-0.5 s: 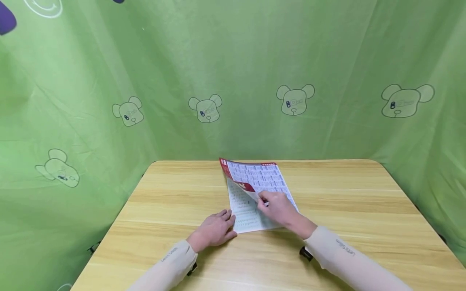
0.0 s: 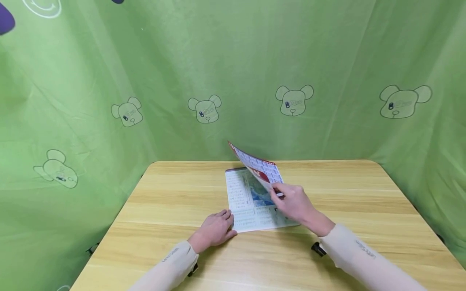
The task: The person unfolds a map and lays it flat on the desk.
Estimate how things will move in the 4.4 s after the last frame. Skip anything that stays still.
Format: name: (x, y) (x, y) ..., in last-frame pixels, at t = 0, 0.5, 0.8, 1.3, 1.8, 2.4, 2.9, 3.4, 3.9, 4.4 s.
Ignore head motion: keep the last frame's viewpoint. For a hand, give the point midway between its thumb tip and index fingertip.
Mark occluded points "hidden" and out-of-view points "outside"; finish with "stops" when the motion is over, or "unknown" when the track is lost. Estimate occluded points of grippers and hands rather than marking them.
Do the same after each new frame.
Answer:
folding map with red border: (258, 192) (265, 191) (269, 188) (274, 186) (274, 180) (277, 180) (283, 185) stops
left hand: (246, 222) (244, 221) (244, 221) (244, 221) (247, 219) (245, 216) (243, 214) (241, 212) (242, 209) (240, 218)
right hand: (280, 189) (301, 181) (313, 180) (319, 173) (318, 165) (327, 161) (345, 164) stops

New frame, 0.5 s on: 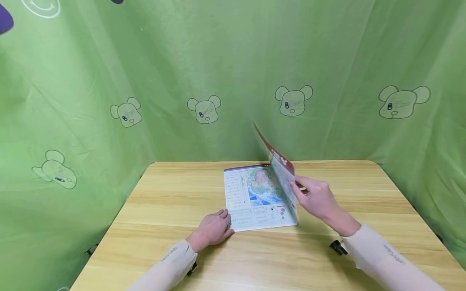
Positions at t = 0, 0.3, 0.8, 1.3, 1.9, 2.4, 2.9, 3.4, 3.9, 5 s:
folding map with red border: (265, 191) (269, 188) (274, 187) (274, 180) (277, 180) (283, 186) (284, 187) stops
left hand: (244, 221) (244, 222) (244, 221) (247, 220) (245, 216) (243, 214) (241, 212) (242, 209) (240, 218) (241, 201)
right hand: (301, 181) (312, 180) (319, 173) (318, 165) (326, 162) (344, 164) (345, 165) (342, 166) (345, 166) (345, 169)

